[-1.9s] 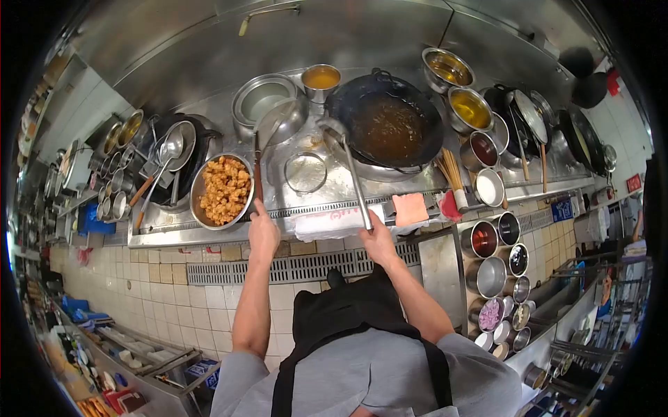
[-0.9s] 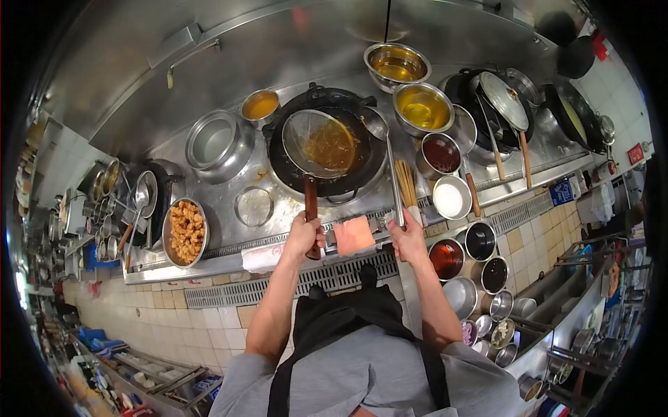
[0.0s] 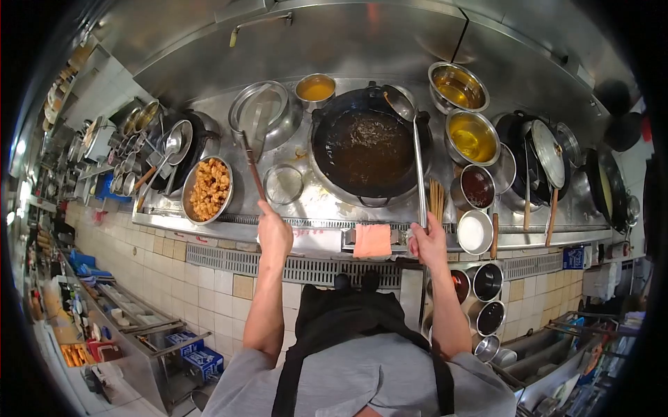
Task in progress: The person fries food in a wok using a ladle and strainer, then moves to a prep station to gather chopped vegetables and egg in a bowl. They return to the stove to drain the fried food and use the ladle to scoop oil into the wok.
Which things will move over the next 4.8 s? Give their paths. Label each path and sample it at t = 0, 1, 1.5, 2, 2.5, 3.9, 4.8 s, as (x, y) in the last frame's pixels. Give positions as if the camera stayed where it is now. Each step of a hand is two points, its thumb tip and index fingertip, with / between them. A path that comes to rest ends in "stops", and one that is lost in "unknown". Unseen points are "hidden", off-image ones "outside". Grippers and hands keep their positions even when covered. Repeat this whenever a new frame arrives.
mesh strainer with wooden handle: (259, 117) (277, 177) stops
long steel ladle: (413, 125) (382, 168) (426, 113) (476, 90) (431, 103) (475, 85) (409, 142)
left hand: (277, 217)/(264, 202) (258, 259)/(267, 263) (304, 322)/(301, 321) (304, 313)/(304, 315) (306, 330)/(305, 328) (305, 307)/(304, 308) (290, 315)/(292, 317)
right hand: (415, 226)/(417, 215) (402, 195)/(397, 200) (457, 139)/(444, 143) (476, 114)/(474, 117) (446, 150)/(445, 153) (486, 109)/(480, 112) (420, 201)/(427, 193)

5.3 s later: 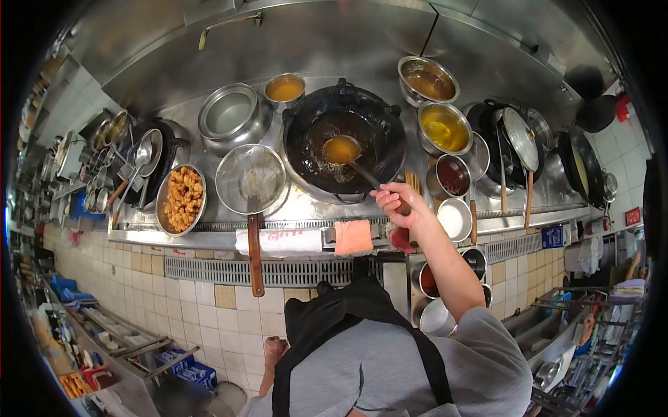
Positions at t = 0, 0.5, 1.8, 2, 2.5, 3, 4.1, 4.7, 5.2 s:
long steel ladle: (356, 166) (411, 98) (368, 155) (353, 170) (388, 106) (442, 86) (353, 177) (419, 85) (453, 73)
left hand: (282, 338)/(282, 340) (281, 318)/(283, 318) (281, 335)/(282, 338) (284, 344)/(284, 348) (290, 327)/(294, 331) (308, 330)/(313, 335) (290, 350)/(294, 354) (294, 326)/(297, 331) (303, 326)/(306, 330)
right hand: (383, 186)/(377, 191) (446, 120)/(432, 123) (382, 206)/(385, 208) (381, 198)/(375, 201) (431, 127)/(414, 131) (447, 106)/(446, 110) (380, 201)/(374, 203) (448, 111)/(436, 113) (452, 120)/(459, 108)

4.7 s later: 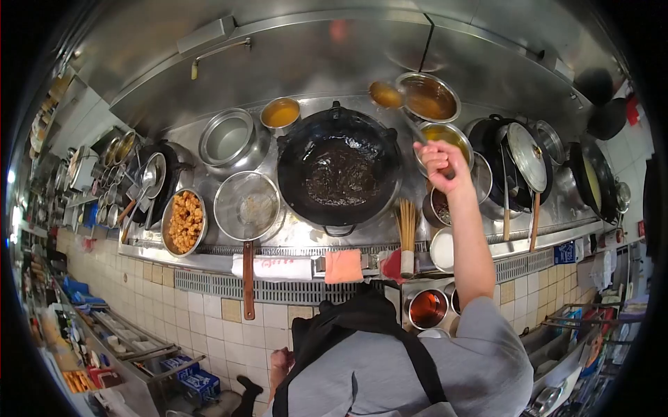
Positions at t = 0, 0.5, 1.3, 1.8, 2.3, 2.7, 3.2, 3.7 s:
long steel ladle: (403, 112) (447, 92) (389, 157) (351, 199) (351, 199) (351, 199) (351, 199) (354, 191)
small folded white cloth: hidden hidden hidden outside outside (253, 372) (313, 309) (323, 247)
left hand: (286, 347)/(288, 351) (294, 348)/(298, 351) outside outside outside (243, 376)/(236, 363) (300, 299)/(301, 289) (316, 228)/(327, 241)
right hand: (432, 141)/(420, 144) (446, 146)/(454, 132) (283, 244)/(272, 228) (283, 370)/(272, 365) (269, 379)/(255, 369) (252, 370)/(249, 361) (311, 308)/(306, 300) (383, 249)/(389, 233)

